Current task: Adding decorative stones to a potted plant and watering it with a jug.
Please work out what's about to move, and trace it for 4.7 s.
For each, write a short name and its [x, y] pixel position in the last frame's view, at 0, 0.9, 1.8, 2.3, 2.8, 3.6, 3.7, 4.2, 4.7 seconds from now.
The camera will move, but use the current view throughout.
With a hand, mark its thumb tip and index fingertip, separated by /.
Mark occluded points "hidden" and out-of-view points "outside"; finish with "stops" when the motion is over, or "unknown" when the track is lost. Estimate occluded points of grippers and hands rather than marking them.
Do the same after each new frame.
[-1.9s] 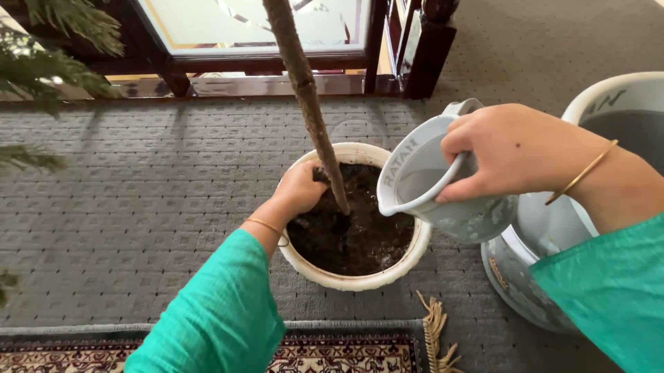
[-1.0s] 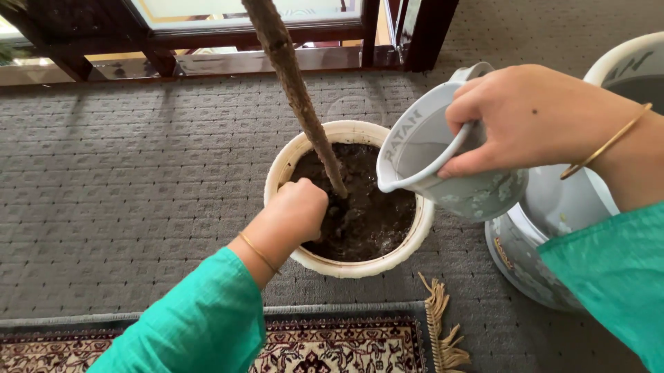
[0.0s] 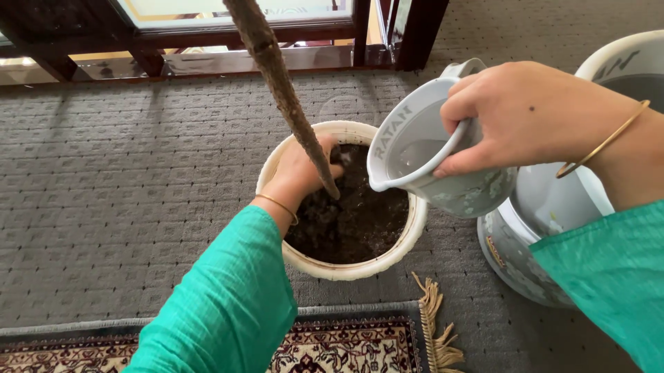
left hand: [335, 168]/[328, 153] [313, 196]/[320, 184] [347, 242]/[358, 224] [365, 253]/[404, 212] [371, 240]/[402, 206] [386, 215]/[400, 196] [388, 211]/[400, 194] [385, 188]/[388, 186] [381, 188]/[396, 180]
right hand: [441, 173]/[458, 134] [449, 170]/[465, 133] [446, 172]/[462, 133] [450, 173]/[467, 133] [455, 169]/[472, 134] [461, 170]/[479, 134] [462, 168]/[479, 131] [459, 167]/[479, 136] [458, 161]/[478, 129]

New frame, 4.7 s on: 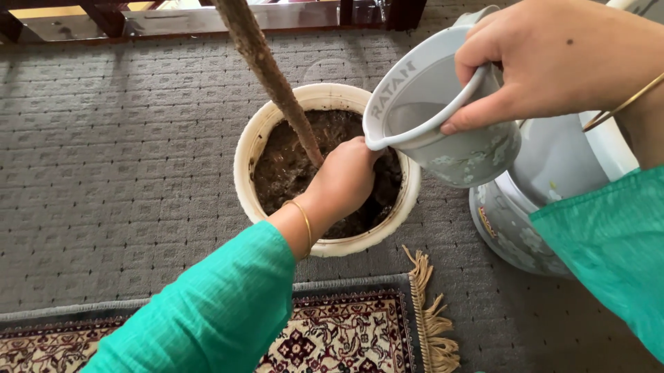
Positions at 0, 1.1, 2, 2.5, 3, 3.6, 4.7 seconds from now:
left hand: [370, 158]/[386, 148] [363, 219]/[355, 220] [353, 210]/[350, 215] [333, 210]/[343, 210] [350, 179]/[354, 174] [367, 192]/[347, 163] [374, 184]/[375, 135]
right hand: [455, 125]/[478, 87] [454, 123]/[482, 88] [458, 125]/[492, 90] [461, 124]/[486, 91] [458, 120]/[487, 81] [459, 121]/[490, 78] [460, 117]/[484, 78]

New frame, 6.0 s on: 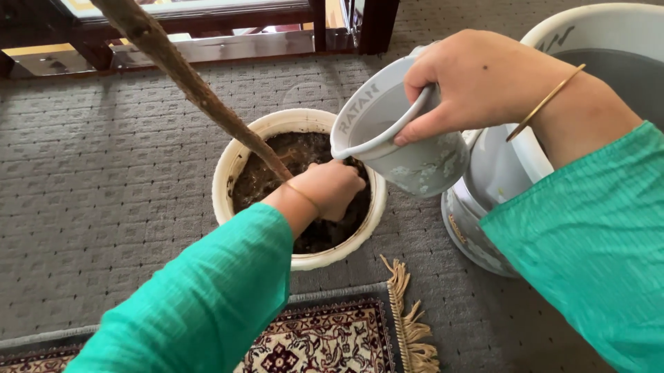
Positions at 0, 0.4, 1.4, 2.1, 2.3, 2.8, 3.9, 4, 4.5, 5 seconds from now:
grey plastic jug: [402, 126] [402, 129] [399, 123] [399, 120] [399, 121] [401, 122] [392, 99] [398, 96] [398, 101] [393, 99]
left hand: [335, 207]/[351, 197] [315, 220]/[322, 214] [276, 161]/[282, 150] [286, 181]/[320, 156] [289, 186]/[321, 159] [305, 233]/[290, 217] [364, 179]/[357, 175] [353, 169]/[350, 174] [346, 143]/[348, 141] [338, 129]/[339, 128]
right hand: [407, 139]/[424, 103] [404, 141]/[425, 107] [409, 131]/[428, 102] [402, 134]/[425, 100] [401, 134]/[426, 100] [401, 136]/[424, 101] [405, 138]/[411, 109] [409, 142]/[415, 116] [413, 149]/[425, 122] [405, 146]/[418, 116]

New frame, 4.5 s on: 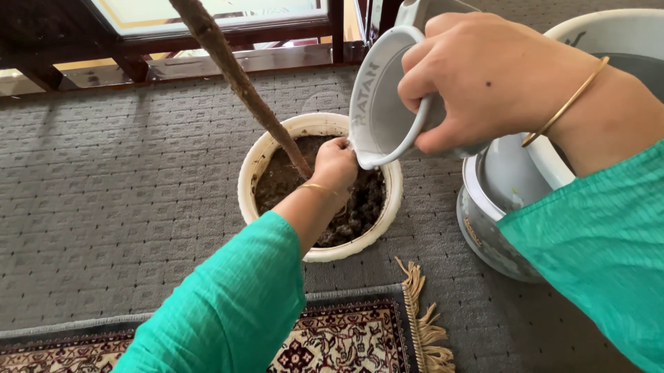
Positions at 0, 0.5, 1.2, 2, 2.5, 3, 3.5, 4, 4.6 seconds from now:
grey plastic jug: [413, 96] [409, 94] [405, 91] [404, 85] [406, 85] [409, 83] [410, 83] [406, 81] [407, 89]
left hand: [363, 145]/[365, 143] [356, 132]/[356, 131] [347, 115]/[358, 120] [356, 119]/[355, 120] [355, 120]/[354, 117] [353, 115]/[360, 119] [341, 119]/[350, 119] [363, 127]/[361, 125] [359, 232]/[365, 196]
right hand: [427, 141]/[438, 116] [420, 138]/[431, 110] [421, 142]/[425, 106] [423, 138]/[430, 99] stops

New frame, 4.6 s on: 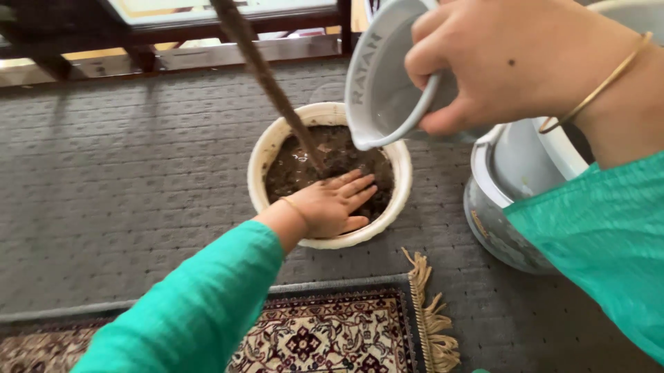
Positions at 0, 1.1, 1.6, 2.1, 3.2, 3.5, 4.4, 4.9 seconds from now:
grey plastic jug: [417, 75] [400, 83] [404, 78] [406, 78] [416, 78] [412, 82] [409, 88] [417, 90]
left hand: [363, 222]/[370, 186] [329, 221]/[293, 183] [345, 211]/[306, 159] [344, 213]/[317, 173] [362, 219]/[383, 202] [319, 233]/[336, 233] [320, 217]/[319, 215] [343, 222]/[353, 220]

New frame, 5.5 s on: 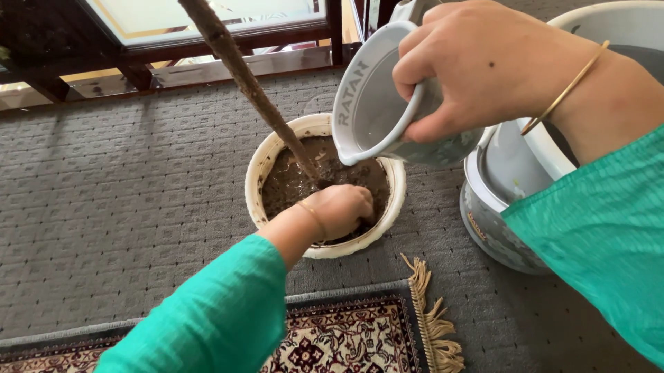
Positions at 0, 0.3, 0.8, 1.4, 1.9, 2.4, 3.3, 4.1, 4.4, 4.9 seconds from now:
grey plastic jug: [403, 95] [400, 97] [397, 93] [398, 92] [397, 107] [352, 89] [373, 81] [370, 91] [376, 89] [391, 93]
left hand: [354, 220]/[369, 218] [301, 236]/[308, 231] [306, 210]/[302, 184] [305, 189]/[329, 162] [307, 170]/[301, 167] [332, 134]/[338, 131] [319, 127]/[322, 135] [317, 126]/[323, 127] [343, 136]/[349, 136] [301, 172]/[304, 176]
right hand: [421, 128]/[426, 100] [414, 131]/[420, 99] [416, 125]/[421, 95] [416, 125]/[420, 96] [399, 149]/[409, 121] [364, 140]/[373, 109] [369, 132]/[379, 97] [368, 138]/[379, 106] [376, 148]/[372, 118] [387, 143]/[400, 112]

